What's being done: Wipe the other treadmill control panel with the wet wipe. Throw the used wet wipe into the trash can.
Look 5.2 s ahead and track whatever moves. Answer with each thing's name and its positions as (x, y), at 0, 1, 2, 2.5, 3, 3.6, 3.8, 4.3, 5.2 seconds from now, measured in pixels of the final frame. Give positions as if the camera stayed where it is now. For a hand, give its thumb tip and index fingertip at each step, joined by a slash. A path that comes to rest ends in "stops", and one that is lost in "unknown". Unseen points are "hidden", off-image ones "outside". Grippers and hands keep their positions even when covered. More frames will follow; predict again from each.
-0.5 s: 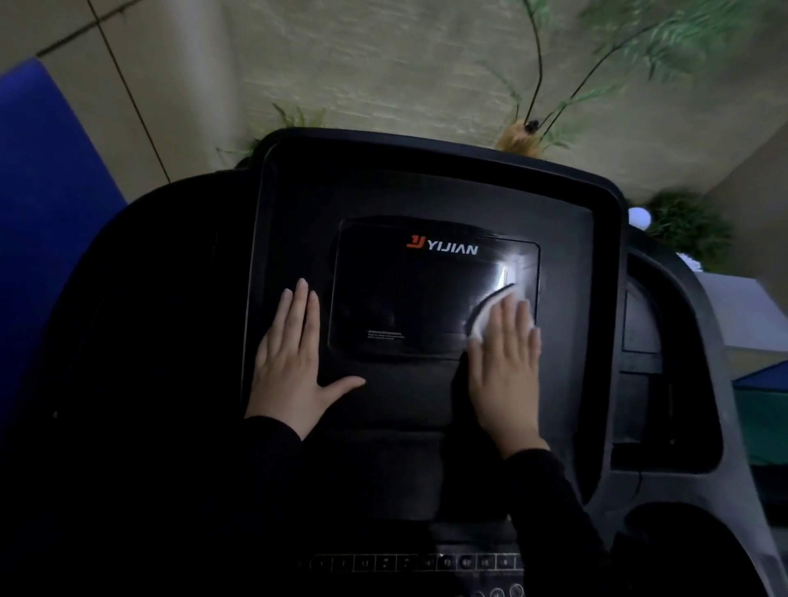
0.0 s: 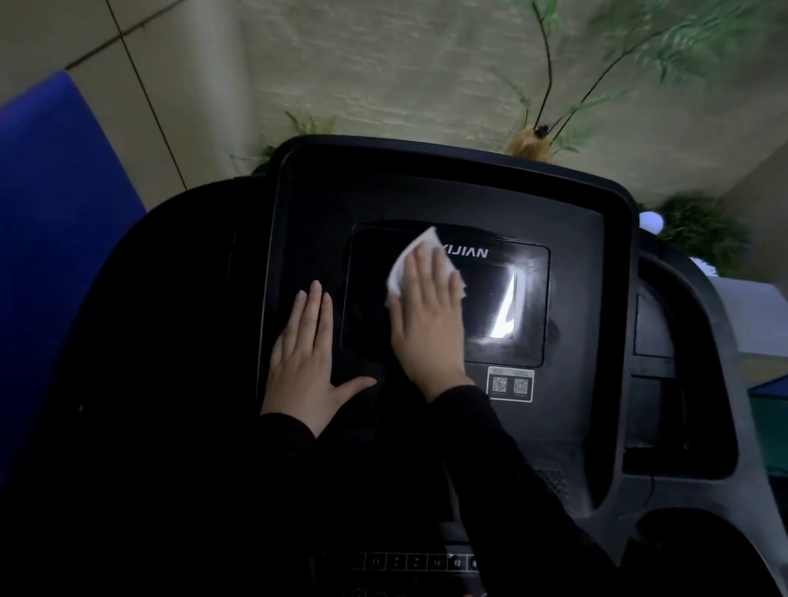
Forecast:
white wet wipe: (424, 262) (478, 369) outside outside outside hidden hidden hidden hidden
left hand: (378, 377)/(325, 293) (334, 416)/(315, 348) outside outside unknown
right hand: (398, 292)/(415, 254) (485, 374)/(479, 369) outside outside outside unknown

